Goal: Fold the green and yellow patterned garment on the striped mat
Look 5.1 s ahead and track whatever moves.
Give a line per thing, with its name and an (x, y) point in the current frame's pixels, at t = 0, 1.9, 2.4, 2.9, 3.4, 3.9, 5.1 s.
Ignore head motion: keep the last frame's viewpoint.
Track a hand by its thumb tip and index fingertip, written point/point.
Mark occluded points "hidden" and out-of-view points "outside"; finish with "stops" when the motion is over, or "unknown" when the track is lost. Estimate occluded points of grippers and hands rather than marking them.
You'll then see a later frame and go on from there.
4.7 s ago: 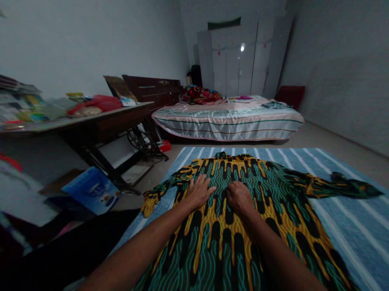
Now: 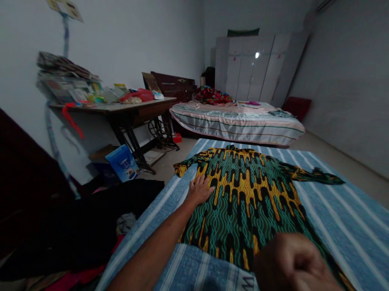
left hand: (213, 187)/(208, 179) (216, 207)/(211, 195) (216, 209)/(211, 196) (216, 210)/(211, 197) (204, 197)/(205, 195) (200, 189)/(197, 189) (196, 198)/(194, 197)

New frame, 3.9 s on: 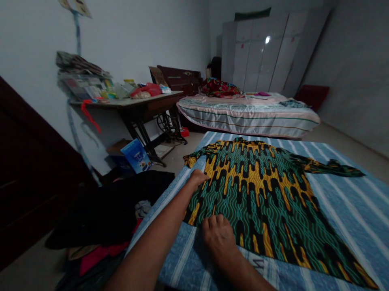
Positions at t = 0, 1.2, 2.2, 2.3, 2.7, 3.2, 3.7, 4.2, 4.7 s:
left hand: (209, 179)/(206, 179) (205, 185)/(203, 185) (199, 198)/(199, 188) (198, 206)/(200, 190) (201, 207)/(201, 188) (203, 202)/(202, 189) (202, 198)/(201, 192) (202, 200)/(202, 192) (203, 198)/(203, 195)
right hand: (211, 230)/(206, 229) (215, 221)/(211, 210) (216, 214)/(212, 204) (217, 213)/(213, 205) (217, 213)/(214, 207) stops

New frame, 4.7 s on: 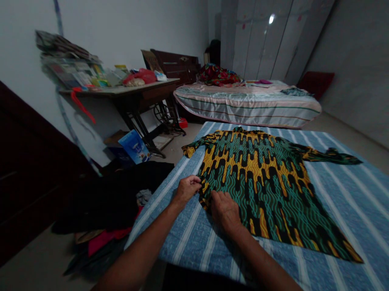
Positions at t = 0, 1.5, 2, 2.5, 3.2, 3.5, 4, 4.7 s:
left hand: (201, 186)/(201, 184) (181, 197)/(182, 192) (186, 188)/(188, 184) (181, 191)/(184, 189) (184, 184)/(187, 185) (185, 183)/(188, 184) (183, 188)/(184, 190) (188, 183)/(190, 184)
right hand: (215, 201)/(211, 196) (202, 213)/(207, 205) (211, 205)/(209, 205) (216, 207)/(210, 200) (215, 208)/(205, 197) (213, 210)/(204, 200) (214, 208)/(211, 205) (210, 206)/(205, 198)

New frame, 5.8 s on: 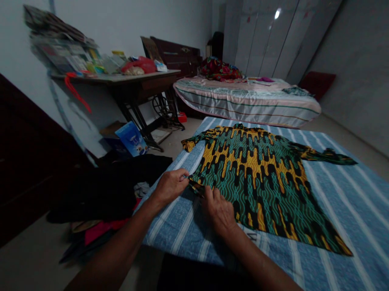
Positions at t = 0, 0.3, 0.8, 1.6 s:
left hand: (187, 180)/(190, 180) (186, 180)/(188, 180) (185, 179)/(188, 181) (177, 193)/(181, 196)
right hand: (208, 198)/(206, 190) (205, 201)/(207, 198) (208, 201)/(207, 201) (207, 208)/(204, 207)

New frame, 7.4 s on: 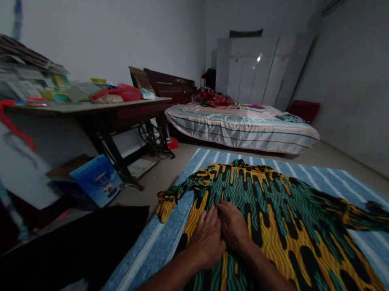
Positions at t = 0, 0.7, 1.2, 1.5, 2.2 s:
left hand: (223, 240)/(224, 212) (205, 185)/(198, 191) (207, 188)/(203, 187) (211, 190)/(207, 188) (204, 182)/(198, 182)
right hand: (222, 213)/(215, 210) (208, 223)/(214, 204) unknown

